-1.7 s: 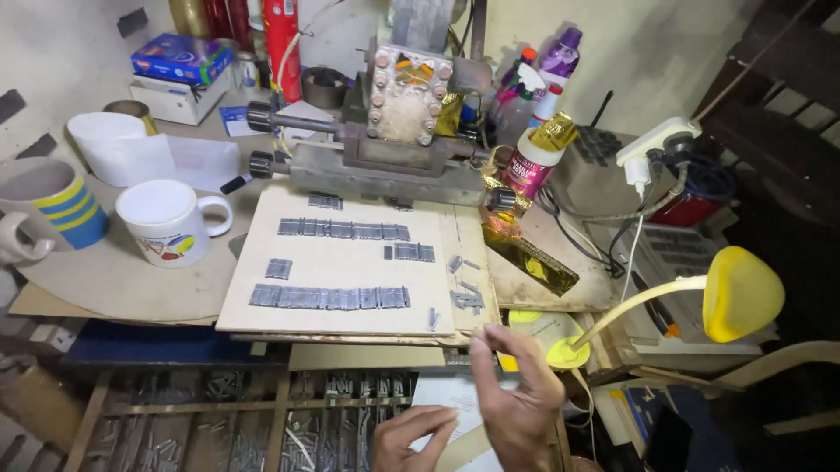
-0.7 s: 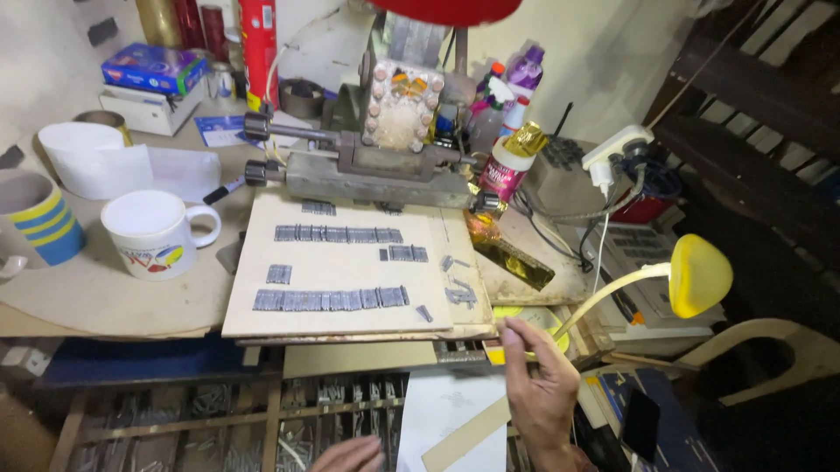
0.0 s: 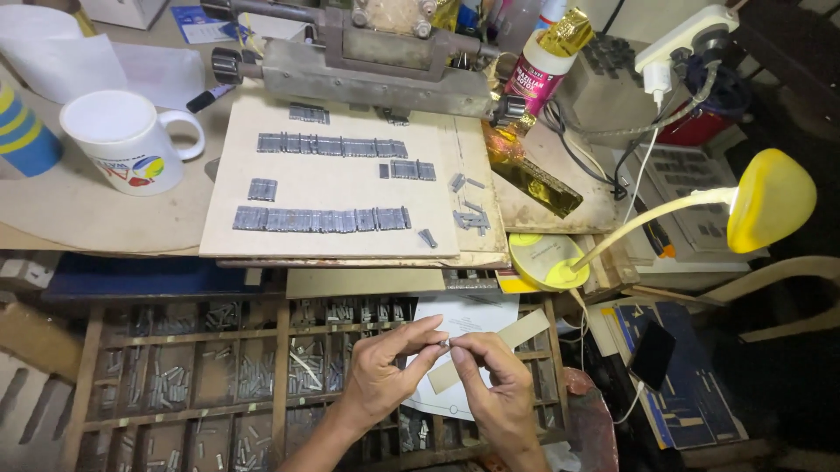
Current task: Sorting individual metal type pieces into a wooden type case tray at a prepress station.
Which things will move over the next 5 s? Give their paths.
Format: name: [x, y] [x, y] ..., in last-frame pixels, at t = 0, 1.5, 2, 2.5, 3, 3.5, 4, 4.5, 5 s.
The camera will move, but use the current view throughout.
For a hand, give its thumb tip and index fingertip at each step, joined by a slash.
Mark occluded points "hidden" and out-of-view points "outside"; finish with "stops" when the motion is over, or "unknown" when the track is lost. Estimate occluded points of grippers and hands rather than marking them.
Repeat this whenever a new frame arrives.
grey metal type piece: [428, 237] hidden [432, 218] [432, 216] [431, 205] stops
left hand: [443, 352]/[439, 317] [390, 354]/[388, 327] [392, 353]/[390, 328] [395, 353]/[392, 329] [399, 340]/[390, 314] [410, 340]/[411, 301] [390, 336]/[378, 293] [372, 338]/[370, 301] [381, 339]/[379, 303]
right hand: [455, 353]/[446, 341] [429, 237]/[426, 217] [432, 232]/[427, 212] [433, 227]/[425, 206] [445, 221]/[439, 210] [424, 324]/[415, 326] [431, 245]/[429, 246] [418, 235]/[422, 218] [476, 175]/[473, 175]

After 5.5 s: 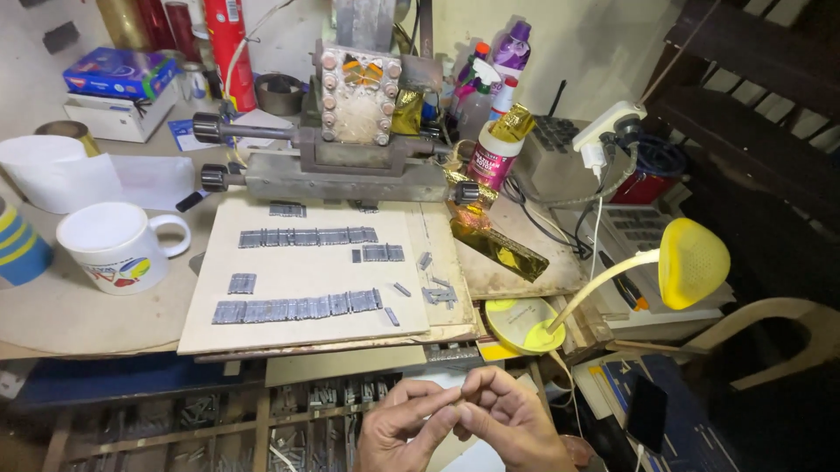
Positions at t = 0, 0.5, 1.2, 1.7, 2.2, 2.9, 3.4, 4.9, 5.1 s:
small bunch of metal type: hidden hidden [439, 424] hidden hidden hidden hidden [486, 370] [488, 369]
left hand: [453, 413]/[457, 390] [416, 411]/[411, 385] [443, 434]/[438, 401] [421, 421]/[425, 401] [430, 407]/[433, 383] [412, 403]/[431, 383] [433, 399]/[435, 370] [476, 414]/[484, 361] [477, 410]/[485, 359]
right hand: [458, 410]/[462, 394] [455, 300]/[450, 293] [446, 413]/[443, 427] [470, 309]/[454, 284] [472, 332]/[467, 322] [464, 310]/[458, 302] [461, 296]/[460, 304] [490, 380]/[488, 369] [491, 378]/[489, 366]

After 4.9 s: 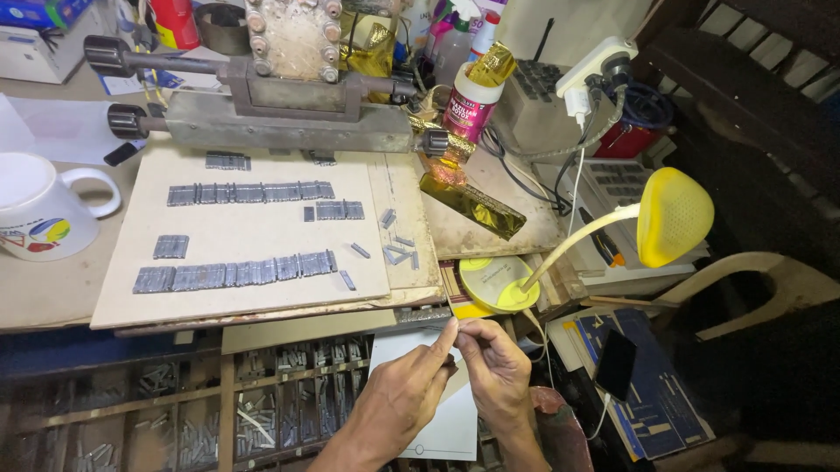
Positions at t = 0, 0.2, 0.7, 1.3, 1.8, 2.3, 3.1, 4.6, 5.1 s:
small bunch of metal type: [455, 330] [458, 329] [464, 330] [460, 338] [425, 367] hidden hidden hidden hidden
left hand: [446, 374]/[454, 321] [447, 370]/[455, 319] [449, 366]/[461, 318] [445, 354]/[448, 331] [404, 373]/[418, 366] [369, 390]/[368, 361] [370, 385]/[373, 358] [354, 385]/[363, 358] [371, 383]/[378, 358]
right hand: [460, 340]/[458, 329] [461, 338]/[459, 326] [464, 338]/[471, 320] [477, 338]/[469, 335] [442, 366]/[449, 356] [411, 266]/[416, 253] [384, 256]/[392, 240] [418, 269]/[403, 256] [406, 274]/[408, 261]

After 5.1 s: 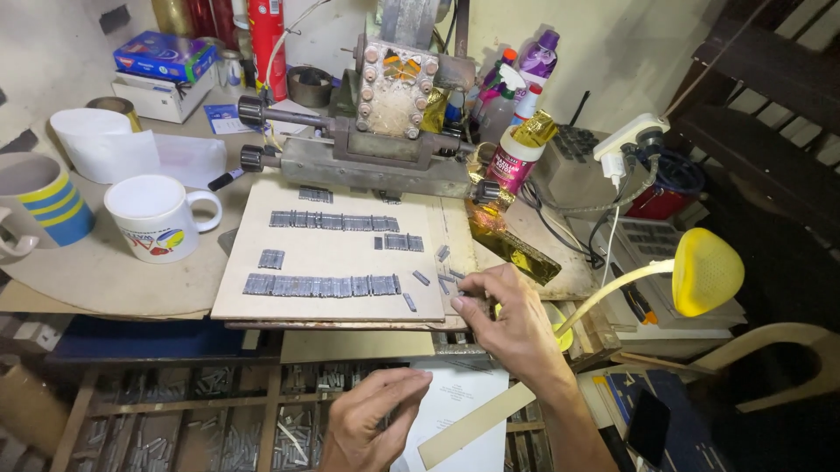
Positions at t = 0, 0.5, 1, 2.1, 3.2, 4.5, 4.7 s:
small bunch of metal type: hidden hidden hidden [483, 367] hidden [453, 360] [461, 361]
left hand: [421, 398]/[430, 375] [443, 399]/[446, 364] [428, 394]/[439, 380] [469, 379]/[472, 358] [425, 380]/[434, 362] [447, 383]/[436, 343] [455, 388]/[446, 347]
right hand: [457, 303]/[459, 292] [455, 378]/[450, 364] [458, 334]/[461, 296] [488, 371]/[478, 373] [447, 313]/[441, 283] [465, 372]/[467, 360] [468, 376]/[472, 364]

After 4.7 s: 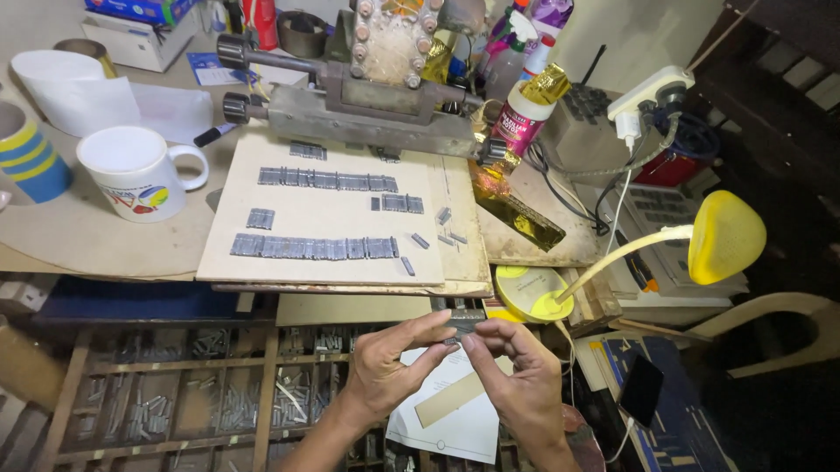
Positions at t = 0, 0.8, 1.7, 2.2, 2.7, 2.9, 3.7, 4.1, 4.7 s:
small bunch of metal type: [461, 326] [481, 344] [482, 354] [489, 361] [488, 365] [490, 366] [405, 401] hidden hidden
left hand: [454, 353]/[446, 312] [481, 353]/[482, 321] [480, 359]/[487, 332] [482, 370]/[490, 339] [485, 374]/[492, 344] [481, 373]/[491, 343] [431, 398]/[439, 381] [466, 432]/[470, 421] [472, 440]/[475, 430]
right hand: [468, 341]/[472, 329] [495, 351]/[493, 338] [489, 358]/[492, 346] [487, 372]/[488, 350] [495, 373]/[491, 363] [491, 374]/[490, 358] outside outside [556, 461]/[546, 448]

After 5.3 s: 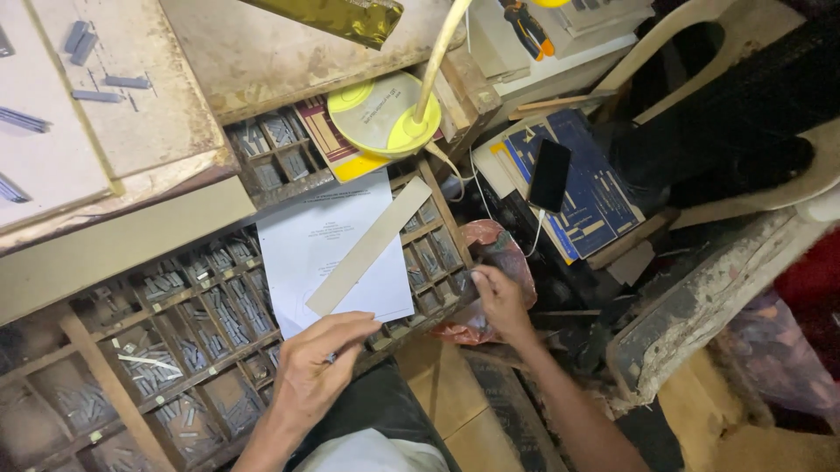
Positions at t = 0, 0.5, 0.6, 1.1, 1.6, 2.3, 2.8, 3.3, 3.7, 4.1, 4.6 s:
small bunch of metal type: [331, 357] [394, 313] [413, 300] [388, 292] [364, 306] [374, 317] [316, 348] [338, 340] [332, 348] [325, 346] [333, 340]
left hand: [351, 346]/[378, 328] [399, 318]/[419, 299] [414, 313]/[412, 292] [380, 306]/[385, 284] [375, 304]/[380, 282] [362, 334]/[375, 313] [312, 361]/[332, 351] [339, 349]/[329, 354] [334, 356]/[324, 360] [328, 354]/[316, 362] [334, 350]/[325, 349]
right hand: [475, 277]/[469, 274] [454, 297]/[442, 294] [437, 295]/[427, 290] [404, 303]/[401, 285] [396, 300]/[392, 287] [400, 315]/[397, 312] [471, 285]/[469, 283] [445, 337]/[470, 286] [456, 304]/[470, 280] [460, 294]/[460, 281] [477, 292]/[466, 294]

